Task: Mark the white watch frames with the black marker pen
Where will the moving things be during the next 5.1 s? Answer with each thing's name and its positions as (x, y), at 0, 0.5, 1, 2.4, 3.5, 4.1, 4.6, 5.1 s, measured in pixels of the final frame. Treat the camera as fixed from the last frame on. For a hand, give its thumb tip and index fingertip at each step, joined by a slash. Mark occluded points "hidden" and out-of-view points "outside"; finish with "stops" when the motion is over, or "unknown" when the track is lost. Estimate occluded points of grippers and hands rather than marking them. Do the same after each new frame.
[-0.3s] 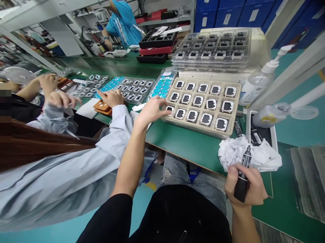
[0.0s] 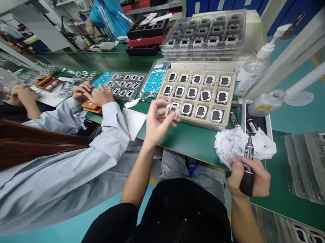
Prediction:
black marker pen: (248, 167) (241, 172) (227, 160) (225, 160) (227, 162) (229, 161) (228, 161) (232, 163)
white watch frame: (172, 111) (200, 141) stops
left hand: (177, 114)/(170, 108) (209, 151)/(199, 136) (209, 149)/(200, 138) (206, 148)/(201, 140) (209, 150)/(200, 138) (209, 150)/(201, 139) (209, 149)/(202, 138) (213, 153)/(200, 138)
right hand: (233, 162)/(242, 159) (224, 154)/(230, 148) (208, 146)/(212, 149) (209, 143)/(210, 146) (208, 146)/(211, 147) (210, 144)/(213, 148) (210, 144)/(213, 147) (212, 147)/(215, 150)

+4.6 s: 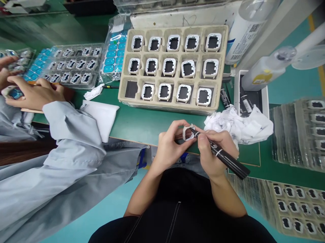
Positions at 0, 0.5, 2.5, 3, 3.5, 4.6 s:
white watch frame: (189, 132) (188, 132) hidden hidden (131, 90) (131, 90)
white watch frame: (148, 92) (148, 92) hidden hidden (183, 132) (188, 133)
left hand: (198, 139)/(189, 127) (203, 144)/(186, 127) unknown

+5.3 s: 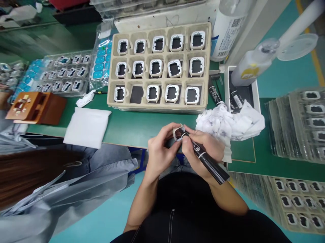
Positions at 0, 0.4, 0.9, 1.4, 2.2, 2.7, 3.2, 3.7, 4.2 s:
black marker pen: (205, 158) (208, 154) (218, 158) (229, 161) (201, 157) (216, 167) (223, 167) (212, 155) (210, 156)
white watch frame: (179, 133) (180, 133) (178, 133) (173, 131) hidden hidden (134, 94) stops
white watch frame: (153, 93) (153, 93) (153, 93) (153, 93) (153, 93) (155, 95) (167, 129) (179, 134) (179, 135)
left hand: (182, 138)/(180, 126) (183, 138)/(181, 126) (189, 143)/(179, 125) (183, 141)/(172, 121) unknown
right hand: (184, 137)/(184, 139) (187, 135)/(188, 141) (189, 139)/(194, 141) (203, 139)/(211, 138) (189, 142)/(193, 147) (197, 145)/(199, 148) (200, 145)/(206, 146) (187, 136)/(189, 138) (186, 136)/(187, 140)

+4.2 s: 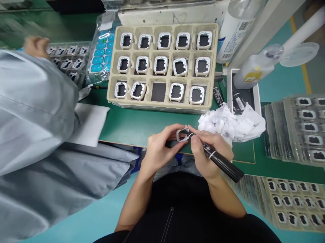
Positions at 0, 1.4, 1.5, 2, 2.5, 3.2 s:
left hand: (189, 142)/(184, 128) (191, 148)/(183, 129) (191, 149)/(183, 129) (187, 144)/(183, 128) (188, 143)/(183, 129) (191, 151)/(181, 129)
right hand: (191, 136)/(192, 140) (192, 139)/(195, 143) (192, 140)/(195, 143) (190, 137)/(192, 143) (190, 137)/(191, 142) (193, 139)/(198, 144)

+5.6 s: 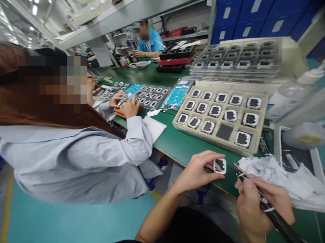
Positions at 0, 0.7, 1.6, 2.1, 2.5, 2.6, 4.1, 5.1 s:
black marker pen: (264, 203) (260, 208) outside outside outside outside (228, 174) (208, 160)
white watch frame: (219, 166) (218, 165) (215, 165) (216, 170) (216, 169) (217, 169) (202, 149) (197, 143)
crumpled white cloth: (277, 177) (277, 177) (277, 177) (277, 177) (277, 177) (277, 177) (277, 177) (288, 196)
left hand: (231, 182)/(226, 158) (224, 175)/(220, 151) (223, 178)/(217, 159) (223, 183)/(218, 163) (224, 182)/(219, 162) (224, 182)/(219, 162) (213, 156)/(201, 144) (201, 149)/(197, 137)
right hand: (240, 180)/(243, 179) (233, 175)/(237, 177) (264, 210)/(301, 223) (287, 213)/(310, 223) (277, 210)/(313, 221) (280, 213)/(319, 224) (232, 182)/(248, 164) (274, 210)/(263, 202)

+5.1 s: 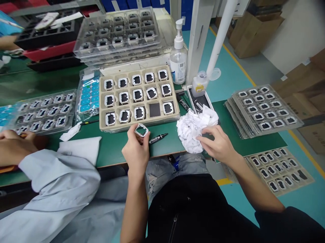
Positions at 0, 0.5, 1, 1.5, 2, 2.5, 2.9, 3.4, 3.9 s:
white watch frame: (142, 131) (138, 133) (142, 134) (140, 135) (138, 137) (140, 135) (142, 135) stops
crumpled white cloth: (196, 128) (201, 131) (202, 122) (207, 116) (209, 120) (203, 107) (200, 111) stops
left hand: (148, 133)/(137, 126) (145, 133)/(131, 128) (149, 135)/(137, 128) (146, 136)/(134, 130) (146, 137)/(132, 131) (147, 136)/(134, 130) (149, 137)/(138, 130) stops
right hand: (203, 139)/(196, 139) (212, 135)/(220, 141) (222, 121)/(227, 111) (223, 109)/(231, 117) (228, 115)/(239, 112) (213, 72)/(219, 73) (209, 77)/(211, 77) (206, 79)/(210, 77) (207, 78)/(211, 75)

